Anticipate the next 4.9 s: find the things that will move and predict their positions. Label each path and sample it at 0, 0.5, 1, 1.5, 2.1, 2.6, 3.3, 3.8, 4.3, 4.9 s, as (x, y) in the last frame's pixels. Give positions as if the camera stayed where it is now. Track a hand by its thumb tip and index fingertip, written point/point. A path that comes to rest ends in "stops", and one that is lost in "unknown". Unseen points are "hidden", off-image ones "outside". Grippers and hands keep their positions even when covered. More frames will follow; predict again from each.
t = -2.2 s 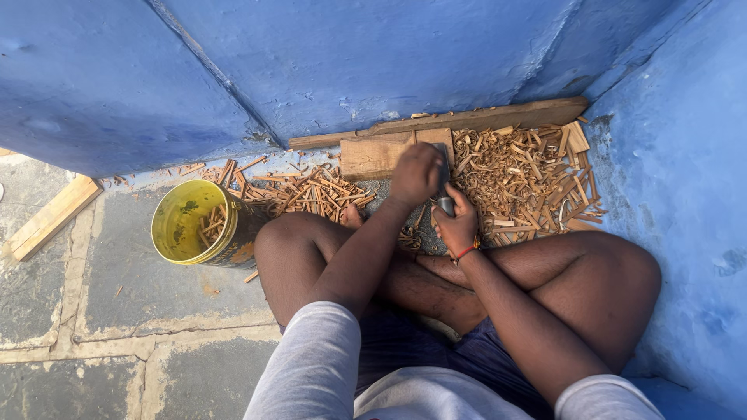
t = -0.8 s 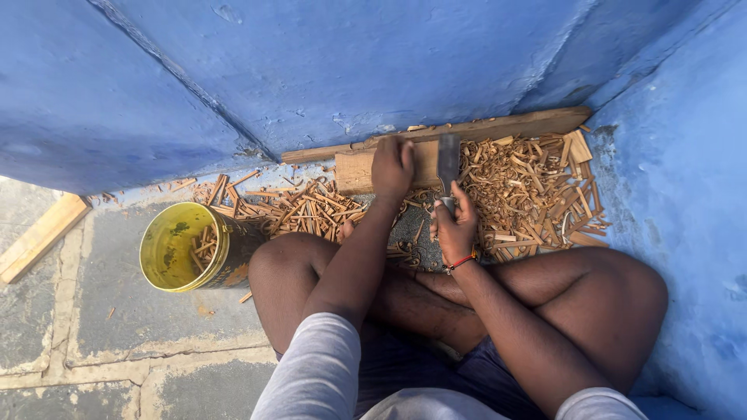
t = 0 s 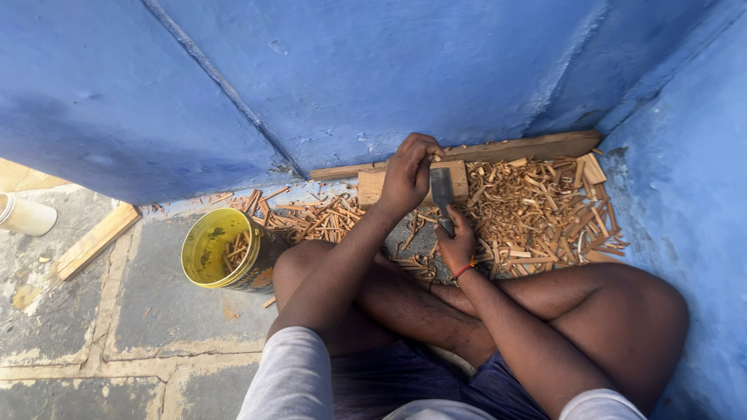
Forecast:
wide metal chisel: (445, 207) (442, 209) (452, 206) (453, 207) (451, 217) (438, 220) (441, 201) (465, 203) (458, 208) (449, 206)
thin wooden stick: (435, 157) (429, 177) (426, 174) (428, 172) (429, 167) (429, 167) (429, 167) (436, 175) (432, 170) (410, 176)
left hand: (426, 153)/(437, 154) (419, 184)/(421, 182) (419, 183)/(416, 179) (416, 189)/(421, 181) (436, 197)/(442, 188) (461, 213)/(455, 218) (464, 186)/(460, 193) (420, 177)/(422, 164) (429, 191)/(429, 186) (399, 174)/(402, 174)
right hand: (435, 227)/(447, 206) (435, 229)/(445, 208) (442, 228)/(455, 209) (443, 227)/(456, 209) (441, 239)/(456, 214) (434, 247)/(437, 243) (435, 225)/(437, 218) (458, 223)/(469, 205) (452, 224)/(461, 208) (443, 226)/(452, 207)

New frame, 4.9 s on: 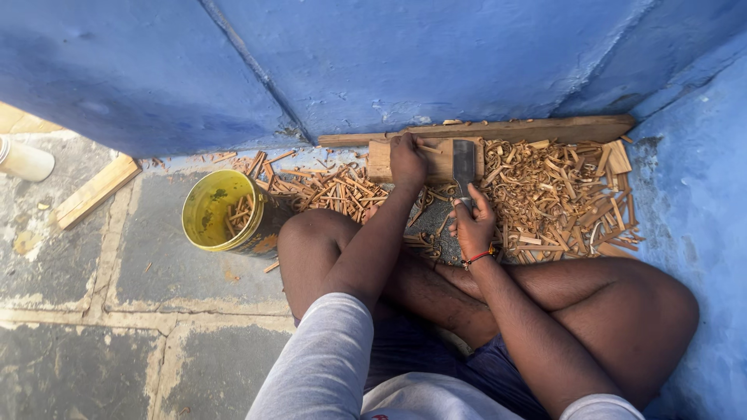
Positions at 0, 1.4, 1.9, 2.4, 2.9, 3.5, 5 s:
thin wooden stick: (427, 148) (439, 127) (431, 123) (436, 133) (382, 148) hidden hidden
left hand: (416, 146)/(419, 146) (439, 128)/(443, 120) (441, 132)/(444, 123) (432, 134)/(429, 113) (357, 143)/(361, 140) (245, 199)/(226, 183) (571, 190)/(578, 188)

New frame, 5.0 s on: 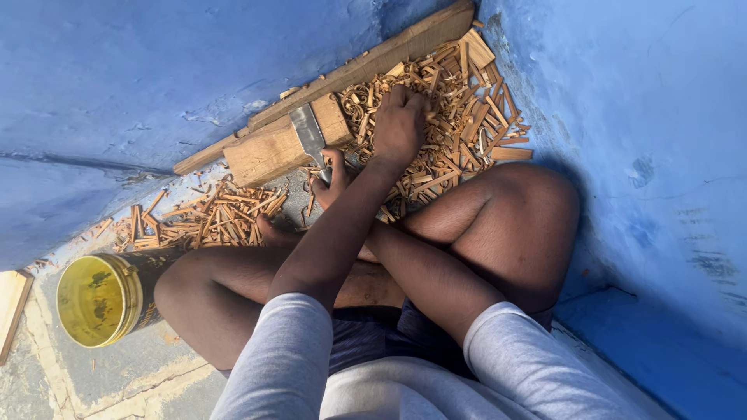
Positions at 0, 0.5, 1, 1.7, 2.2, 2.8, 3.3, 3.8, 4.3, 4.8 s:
wide metal chisel: (316, 150) (311, 156) (320, 160) (329, 163) (324, 189) (314, 175) (322, 164) (343, 158) (348, 155) (332, 161)
thin wooden stick: hidden (416, 133) (301, 140) (291, 129) (288, 135) (288, 135) (295, 136) (303, 136) (314, 144) (290, 130)
left hand: (415, 114)/(422, 107) (409, 124)/(410, 110) (277, 140)/(279, 135) (290, 155)/(293, 149) (330, 176)/(336, 183) (327, 152)/(327, 167) (267, 147)/(271, 135) (308, 151)/(284, 142) (319, 151)/(315, 147) (284, 141)/(283, 144)
right hand: (314, 179)/(325, 153) (311, 185)/(320, 160) (322, 183)/(327, 164) (330, 188)/(336, 168) (328, 213)/(329, 206) (320, 202)/(325, 204) (319, 195)/(328, 163) (337, 183)/(347, 155) (343, 178)/(353, 152) (332, 185)/(339, 159)

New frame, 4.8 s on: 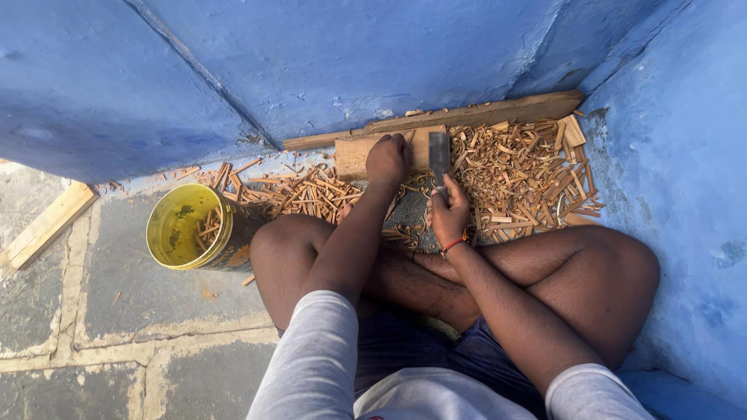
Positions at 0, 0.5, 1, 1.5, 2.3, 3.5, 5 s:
wide metal chisel: (440, 174) (435, 175) (435, 176) (435, 177) (435, 192) (424, 164) (433, 177)
thin wooden stick: (411, 138) (412, 136) (412, 136) (412, 138) (415, 139) (413, 127) (394, 131)
left hand: (406, 145)/(403, 147) (411, 152)/(412, 149) (406, 156)/(411, 147) (407, 158)/(407, 151) (462, 184)/(450, 194) (407, 132)/(411, 139) (399, 133)/(400, 128)
right hand: (434, 194)/(445, 174) (430, 194)/(440, 175) (430, 196)/(440, 177) (429, 196)/(440, 177) (429, 219)/(430, 213) (419, 184)/(425, 165) (422, 201)/(438, 176)

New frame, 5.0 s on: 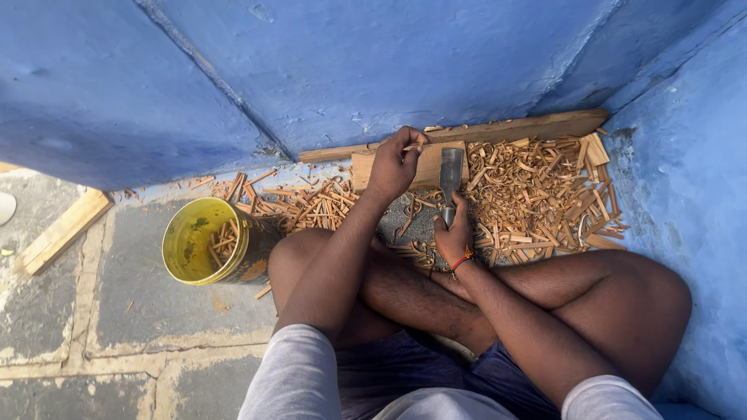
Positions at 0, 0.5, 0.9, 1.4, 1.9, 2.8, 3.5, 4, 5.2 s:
wide metal chisel: (449, 192) (471, 186) (452, 187) (451, 187) (454, 189) (453, 188) (444, 198) (444, 187) (472, 169)
thin wooden stick: (413, 147) (425, 137) (424, 151) (428, 152) (427, 151) (435, 147) stops
left hand: (418, 149)/(419, 144) (421, 151)/(418, 146) (419, 162)/(418, 157) (412, 170)/(416, 164) (425, 171)/(427, 164) (432, 168)/(436, 150) (471, 188)/(461, 196) (472, 178)/(460, 188) (398, 179)/(529, 179)
right hand: (437, 216)/(454, 192) (458, 208)/(476, 184) (445, 215)/(459, 189) (443, 211)/(456, 189) (446, 211)/(458, 193) (443, 209)/(453, 193) (440, 226)/(442, 225) (438, 216)/(441, 214) (460, 192)/(469, 180)

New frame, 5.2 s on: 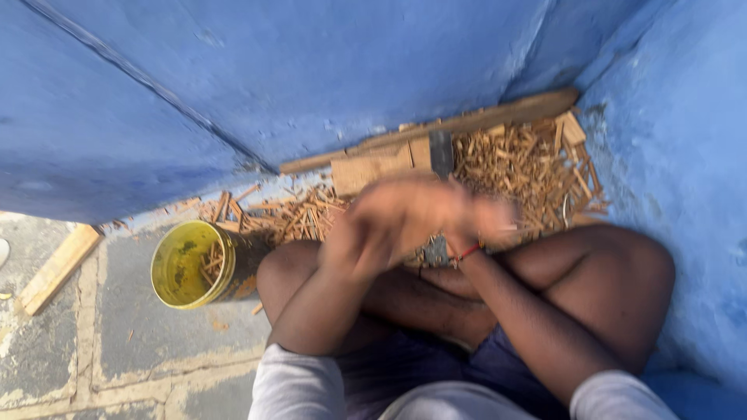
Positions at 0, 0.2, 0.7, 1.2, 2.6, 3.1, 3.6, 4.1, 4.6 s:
wide metal chisel: (445, 175) (445, 183) (433, 202) (418, 208) (441, 193) (428, 199) (428, 201) (432, 218) (424, 203)
thin wooden stick: (411, 155) (411, 155) (411, 155) (411, 155) (409, 162) (420, 153) (437, 158) (450, 191) (414, 161)
left hand: (336, 217)/(467, 202) (364, 232)/(463, 238) (428, 204)/(428, 194) (419, 214)/(413, 181) (414, 170)/(406, 161) (411, 162)/(416, 155) (437, 166)/(436, 147) (447, 180)/(456, 163) (399, 146)/(409, 147)
right hand: (436, 200)/(444, 186) (439, 206)/(451, 181) (426, 233)/(437, 205) (412, 240)/(419, 216) (429, 217)/(444, 193) (420, 226)/(431, 199) (419, 227)/(432, 199) stops

